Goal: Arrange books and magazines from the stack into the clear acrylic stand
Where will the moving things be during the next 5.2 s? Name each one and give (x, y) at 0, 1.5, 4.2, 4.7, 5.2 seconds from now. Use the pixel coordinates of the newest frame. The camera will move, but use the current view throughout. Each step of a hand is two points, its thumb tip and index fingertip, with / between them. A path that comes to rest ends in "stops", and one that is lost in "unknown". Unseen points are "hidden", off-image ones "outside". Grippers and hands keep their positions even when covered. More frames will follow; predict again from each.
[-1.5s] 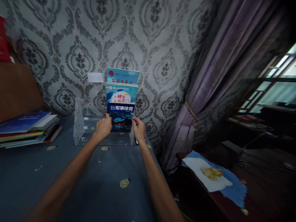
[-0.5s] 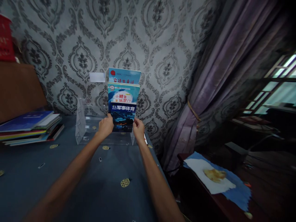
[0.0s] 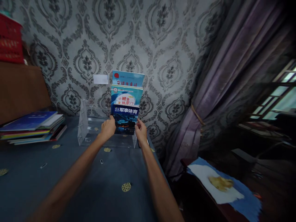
left hand: (111, 121)/(112, 120) (110, 123)/(112, 119) (73, 136)/(87, 132) (32, 129)/(39, 123) (29, 129)/(34, 128)
right hand: (135, 125)/(136, 118) (136, 125)/(136, 119) (110, 135)/(105, 134) (105, 170)/(99, 169) (104, 170)/(99, 170)

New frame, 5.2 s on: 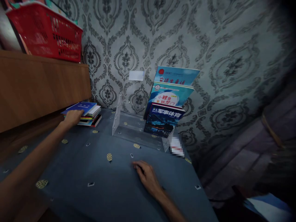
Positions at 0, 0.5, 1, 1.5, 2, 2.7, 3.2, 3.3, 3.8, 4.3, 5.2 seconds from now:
blue notice booklet with white lettering: (80, 109) (81, 116) (93, 144) (94, 145) (103, 156) (124, 172) (129, 172) (130, 172) (137, 175) (136, 175) (148, 183)
left hand: (81, 114)/(83, 114) (86, 123)/(89, 123) (103, 140)/(102, 141) (92, 136)/(88, 133) (98, 145)/(93, 142) (111, 159)/(106, 156) (111, 163)/(111, 158) (114, 164)/(113, 159) (121, 170)/(120, 169) (122, 169)/(121, 163) (129, 176)/(129, 170)
right hand: (136, 165)/(131, 164) (137, 165)/(130, 164) (136, 166)/(129, 165) (136, 166)/(130, 164) (136, 166)/(130, 163) (139, 163)/(133, 159) (132, 169)/(126, 166) (132, 169)/(127, 166) (132, 171)/(127, 168) (131, 172)/(127, 170) (133, 172)/(129, 169)

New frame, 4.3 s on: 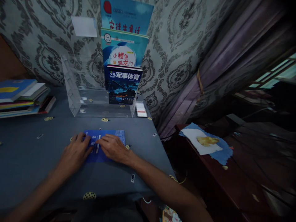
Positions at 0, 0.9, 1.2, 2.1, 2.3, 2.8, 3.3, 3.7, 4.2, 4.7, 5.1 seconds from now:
blue notice booklet with white lettering: (103, 146) (115, 147) stops
left hand: (90, 145)/(90, 141) (100, 148)/(100, 143) (101, 148)/(100, 142) (104, 146)/(103, 142) (113, 146)/(117, 144) (116, 163)/(130, 167) (92, 142)/(99, 140) (90, 137)/(98, 134) (94, 140)/(99, 136) (97, 163)/(104, 143) (96, 143)/(101, 138)
right hand: (100, 144)/(96, 144) (103, 143)/(99, 142) (104, 142)/(99, 140) (128, 139)/(121, 134) (129, 138)/(122, 131) (127, 139)/(123, 131) (124, 140)/(122, 133) (94, 151)/(88, 148) (99, 164)/(91, 161) (124, 140)/(120, 134) (127, 152)/(125, 147)

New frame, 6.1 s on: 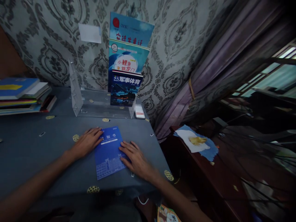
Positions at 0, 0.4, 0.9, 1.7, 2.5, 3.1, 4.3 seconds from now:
blue notice booklet with white lettering: (110, 150) (110, 151) (110, 151) (110, 151) (109, 140) (113, 122) (110, 124)
left hand: (103, 138)/(104, 133) (103, 138)/(103, 132) (102, 137)/(103, 132) (99, 130)/(95, 126) (102, 140)/(104, 134) (102, 120)/(104, 119) (102, 130)/(103, 127)
right hand: (121, 157)/(117, 148) (126, 171)/(122, 168) (107, 144)/(105, 136) (109, 139)/(107, 132) (117, 132)/(119, 123) (126, 125)/(124, 122) (121, 129)/(118, 129)

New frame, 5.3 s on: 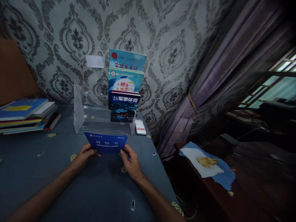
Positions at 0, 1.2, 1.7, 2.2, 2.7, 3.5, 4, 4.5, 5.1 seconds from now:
blue notice booklet with white lettering: (107, 144) (122, 100) (126, 102) (125, 105) stops
right hand: (120, 149)/(117, 152) (136, 107)/(133, 105) (138, 107)/(136, 108) (136, 111)/(134, 111) (135, 112)/(134, 111) (136, 112)/(135, 109) (134, 113)/(135, 106) (132, 114)/(134, 107) (132, 114)/(134, 107)

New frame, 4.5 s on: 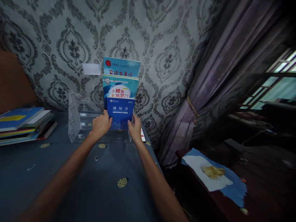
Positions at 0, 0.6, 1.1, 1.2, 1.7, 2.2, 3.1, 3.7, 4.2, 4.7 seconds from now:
left hand: (111, 118)/(106, 115) (111, 118)/(106, 114) (110, 119)/(106, 115) (110, 118)/(106, 116) (107, 119)/(105, 114) (102, 133)/(103, 127) (88, 144)/(93, 140) (91, 146)/(95, 144) (89, 148)/(90, 150) (44, 139)/(44, 140)
right hand: (129, 121)/(131, 113) (129, 121)/(131, 113) (129, 121)/(131, 113) (128, 121)/(132, 112) (126, 122)/(126, 114) (124, 124)/(125, 116) (113, 144)/(113, 135) (109, 157)/(107, 151) stops

